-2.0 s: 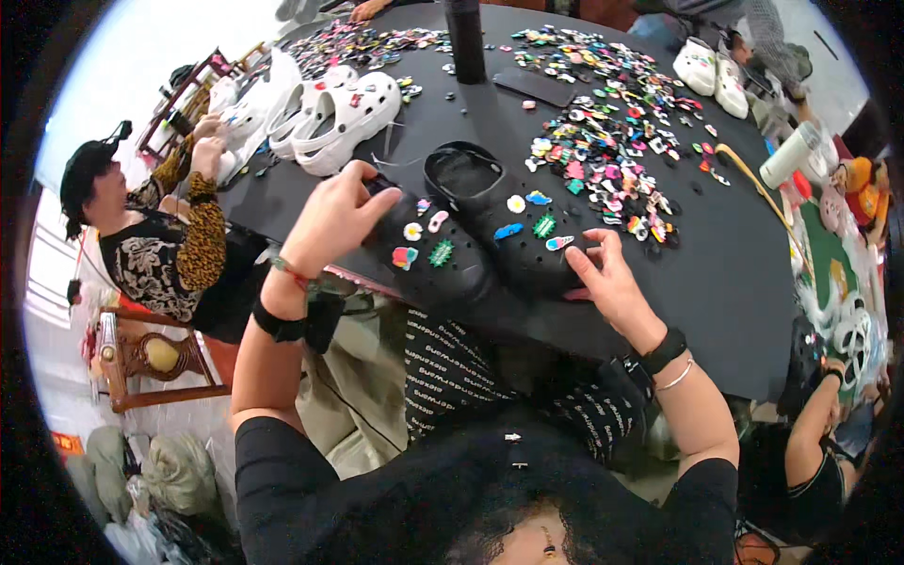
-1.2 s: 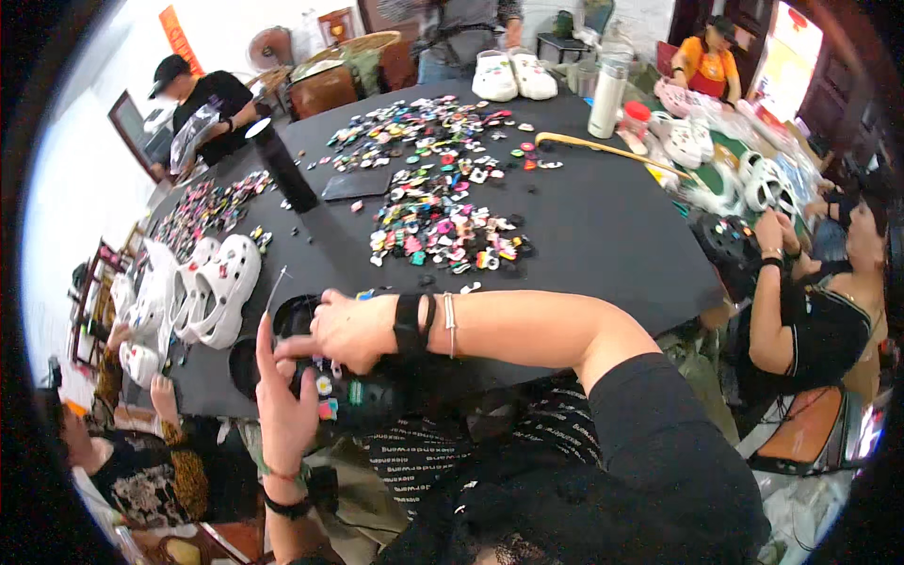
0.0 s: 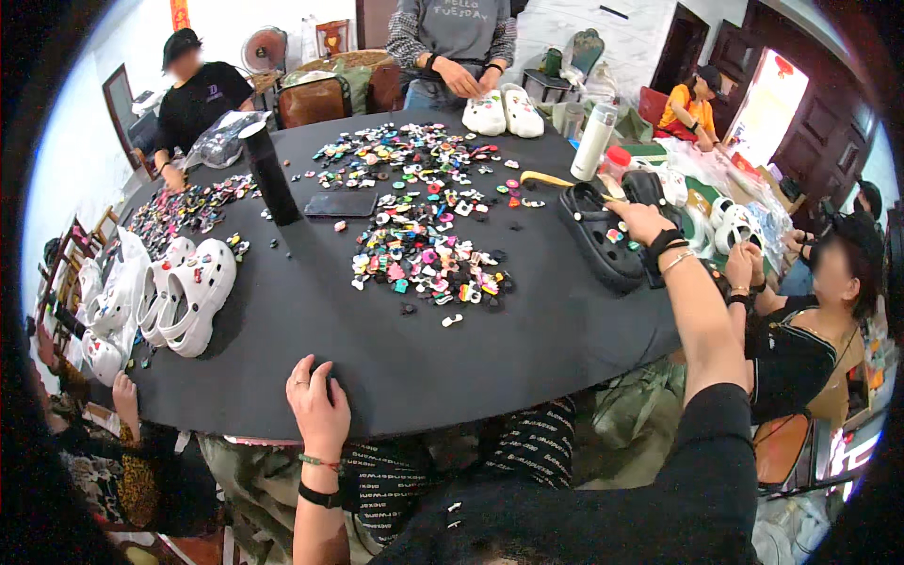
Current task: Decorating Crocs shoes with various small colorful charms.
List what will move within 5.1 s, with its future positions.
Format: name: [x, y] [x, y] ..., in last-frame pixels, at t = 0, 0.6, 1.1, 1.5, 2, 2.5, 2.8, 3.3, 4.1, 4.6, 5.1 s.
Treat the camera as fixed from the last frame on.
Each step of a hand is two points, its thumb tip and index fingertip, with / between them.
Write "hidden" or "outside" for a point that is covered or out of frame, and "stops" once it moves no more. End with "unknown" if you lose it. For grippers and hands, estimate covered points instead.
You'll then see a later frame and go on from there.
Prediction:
pair of black clogs: [619, 230] [599, 235] stops
white clog with red car charm: [201, 294] [201, 294] [201, 294] [201, 294] [201, 294] [201, 294] [201, 294] [201, 292] [315, 377] [350, 402] [355, 389]
white clog with round red charms: [162, 287] [162, 287] [162, 287] [162, 287] [162, 287] [162, 287] [162, 287] [170, 268] [300, 290] [353, 320] [347, 316]
green woven sack: [254, 494] [254, 494] [254, 494] [254, 494] [286, 513] [300, 540] [330, 489] stops
left hand: [331, 385]/[324, 366] [334, 380]/[330, 367] [334, 374]/[331, 363] [260, 474]/[242, 469] [316, 515]/[302, 525] [283, 518]/[277, 515] [153, 338]/[144, 339] [170, 283]/[159, 296] [258, 354]/[266, 332] [303, 368]/[306, 337] [305, 363]/[304, 334]
right hand: [628, 223]/[608, 207] [472, 238]/[454, 229] [493, 222]/[483, 215] [477, 237]/[468, 233] [481, 244]/[476, 240] [458, 259]/[453, 255] [458, 267]/[454, 264] [448, 279]/[444, 280] [446, 283]/[438, 285] stops

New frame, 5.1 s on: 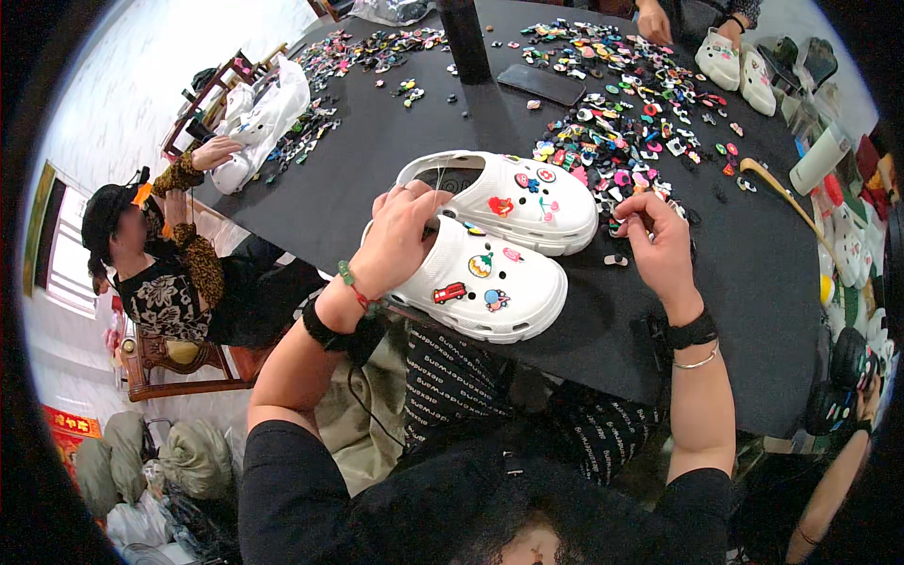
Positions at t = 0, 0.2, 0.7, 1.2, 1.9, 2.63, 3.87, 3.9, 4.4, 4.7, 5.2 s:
blue and yellow charm: [475, 230] [475, 230] [475, 230] [475, 230] [475, 230] [475, 230] [473, 237] [474, 237] [527, 173] hidden hidden
left hand: [436, 230]/[450, 200] [429, 232]/[446, 195] [341, 224]/[336, 216] [383, 234]/[378, 218] [470, 234]/[477, 249] [473, 255]/[481, 245] [470, 274]/[476, 264] [470, 274]/[476, 264] [480, 250]/[473, 248] [466, 238]/[470, 249] [467, 175]/[445, 171]
right hand: [631, 216]/[622, 212] [628, 217]/[618, 213] [630, 217]/[621, 215] [630, 217]/[622, 214] [622, 225]/[613, 220] [509, 268]/[518, 227] [474, 238]/[478, 239] [474, 237]/[479, 239] [541, 161]/[533, 171] [647, 148]/[653, 146] [613, 161]/[621, 151]

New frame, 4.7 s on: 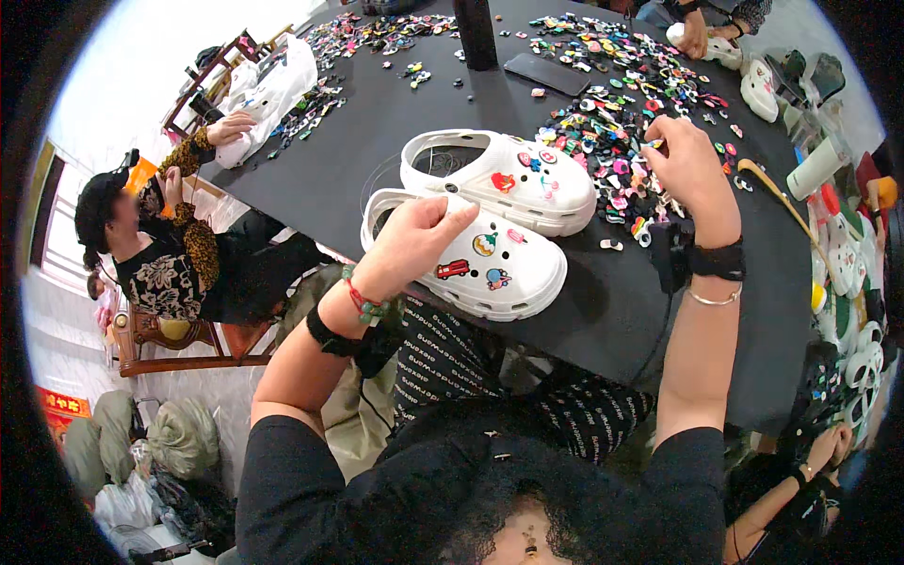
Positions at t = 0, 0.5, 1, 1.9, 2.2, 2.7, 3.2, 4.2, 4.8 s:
white clog with round red charms: [506, 179] [506, 179] [514, 182] [522, 185] [520, 179] [523, 180] [526, 170] [533, 161] [529, 161]
green and purple charm: hidden hidden hidden [527, 153] [546, 161] [530, 158] [605, 124] hidden hidden
left hand: [469, 215]/[471, 227] [474, 153]/[453, 148] [488, 142]/[467, 154] [516, 175]/[518, 170] [526, 192]/[535, 179] [519, 189]/[536, 171] [518, 174]/[518, 171] [435, 177]/[491, 142] [449, 204]/[486, 133]
right hand: [649, 141]/[655, 139] [615, 151]/[624, 142] [594, 154]/[601, 148] [536, 172]/[551, 142] [529, 190]/[552, 150] [536, 157]/[550, 152] [610, 119]/[612, 130] [608, 188]/[613, 168] [605, 190]/[611, 169]

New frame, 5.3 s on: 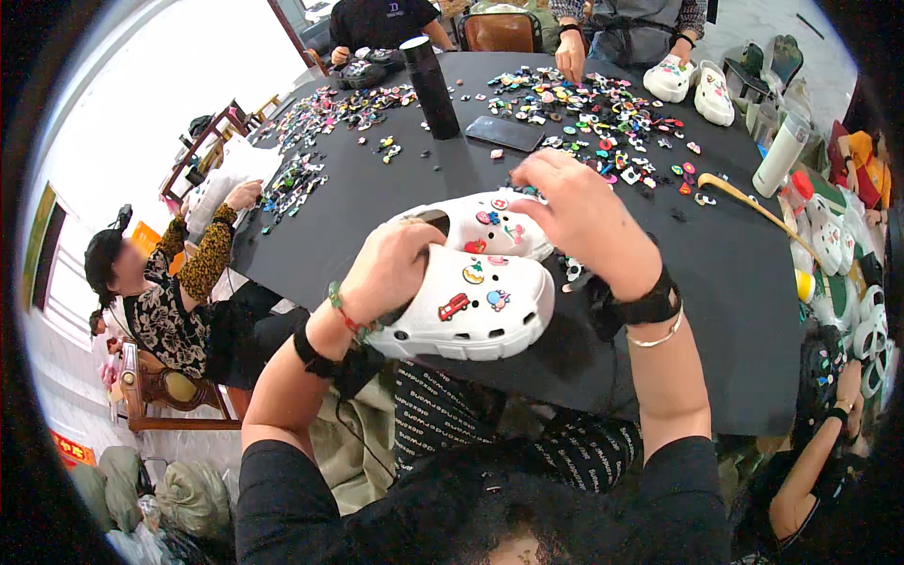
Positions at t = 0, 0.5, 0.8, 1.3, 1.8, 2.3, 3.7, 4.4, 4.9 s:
white clog with red car charm: [463, 304] [459, 338] [465, 330] [460, 328] [618, 311] [773, 296] [780, 308] stops
white clog with round red charms: [477, 226] [468, 235] [458, 238] [451, 240] [603, 202] [787, 247] stops
white clog with red bag charm: hidden hidden hidden hidden hidden hidden [333, 225] [362, 222] [355, 227]
white clog with blue figure charm: hidden hidden hidden hidden hidden hidden [338, 178] [370, 172] [358, 154]
translucent plastic bags: hidden hidden hidden hidden hidden hidden [430, 224] [440, 229] [507, 185]
left hand: [434, 254]/[441, 242] [419, 306]/[417, 269] [365, 255]/[359, 239] [382, 268]/[374, 254] [367, 267]/[363, 254] [370, 270]/[366, 257] [425, 295]/[428, 281] [359, 181]/[349, 183] [305, 193]/[313, 179]
right hand: [515, 212]/[524, 188] [459, 300]/[448, 274] [469, 283]/[443, 241] [461, 262]/[468, 261] [678, 238]/[674, 219] [799, 274]/[797, 253] [474, 235]/[471, 235] [462, 263]/[457, 239] [545, 227]/[540, 188]

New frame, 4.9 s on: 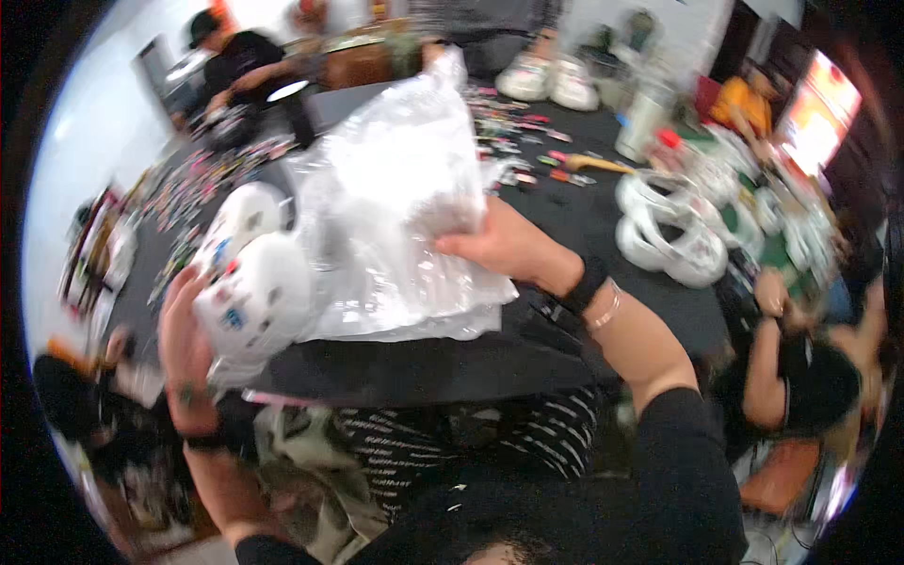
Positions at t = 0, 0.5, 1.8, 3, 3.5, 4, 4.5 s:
white clog with red bag charm: [257, 299] [352, 347] [361, 357] stops
white clog with blue figure charm: [243, 223] [353, 271] [356, 281] [330, 289] stops
translucent plastic bags: [395, 219] [691, 113] [736, 213] hidden hidden hidden hidden
left hand: [203, 276]/[205, 259] [287, 309]/[288, 280] [312, 320]/[304, 295] [334, 319]/[316, 295] [314, 286]/[300, 285] [320, 333]/[313, 349] [357, 334]/[362, 344]
right hand: [441, 248]/[426, 214] [753, 146]/[756, 127] [740, 239]/[741, 236] [403, 336]/[391, 302] [402, 355]/[390, 310] [411, 357]/[389, 308] [416, 362]/[388, 309]

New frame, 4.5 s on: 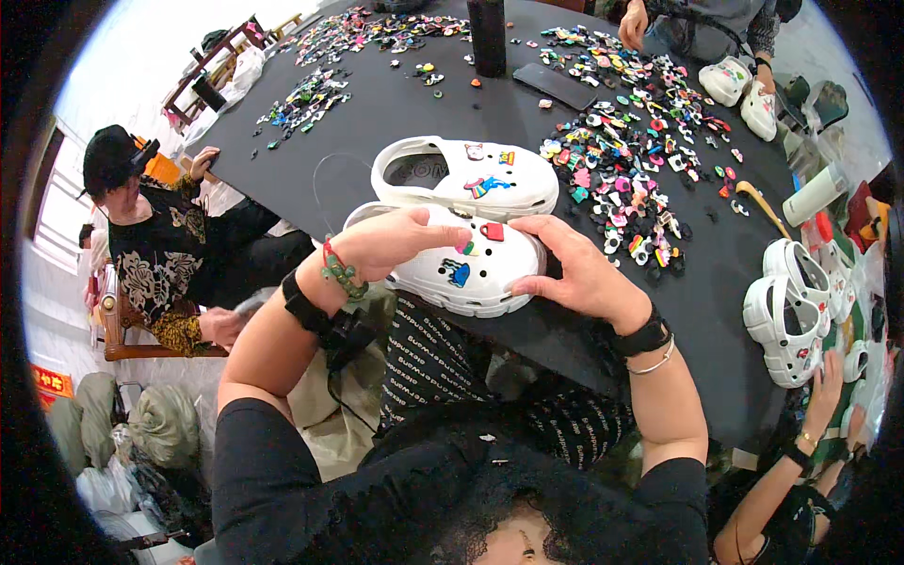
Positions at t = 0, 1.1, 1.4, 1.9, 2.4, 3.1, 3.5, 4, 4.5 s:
white clog with red bag charm: [455, 260] [486, 265] [490, 267] [494, 261] [484, 265] [482, 262] [479, 263] [482, 266] [476, 274]
small white and pink charm: hidden hidden [610, 260] [602, 259] [548, 278] [533, 279] [529, 276] [534, 274] [533, 287]
left hand: [470, 234]/[468, 246] [484, 276]/[498, 248] [485, 282]/[492, 254] [478, 275]/[488, 255] [481, 270]/[496, 254] [487, 268]/[500, 246] [485, 266]/[501, 245] [497, 293]/[503, 262] [503, 324]/[516, 295]
right hand: [513, 293]/[514, 225] [547, 270]/[548, 207] [624, 241]/[636, 227] [606, 262]/[614, 252] [551, 284]/[555, 270] [533, 287]/[546, 275] [527, 281]/[544, 257] [526, 277]/[551, 193] [524, 286]/[539, 202]

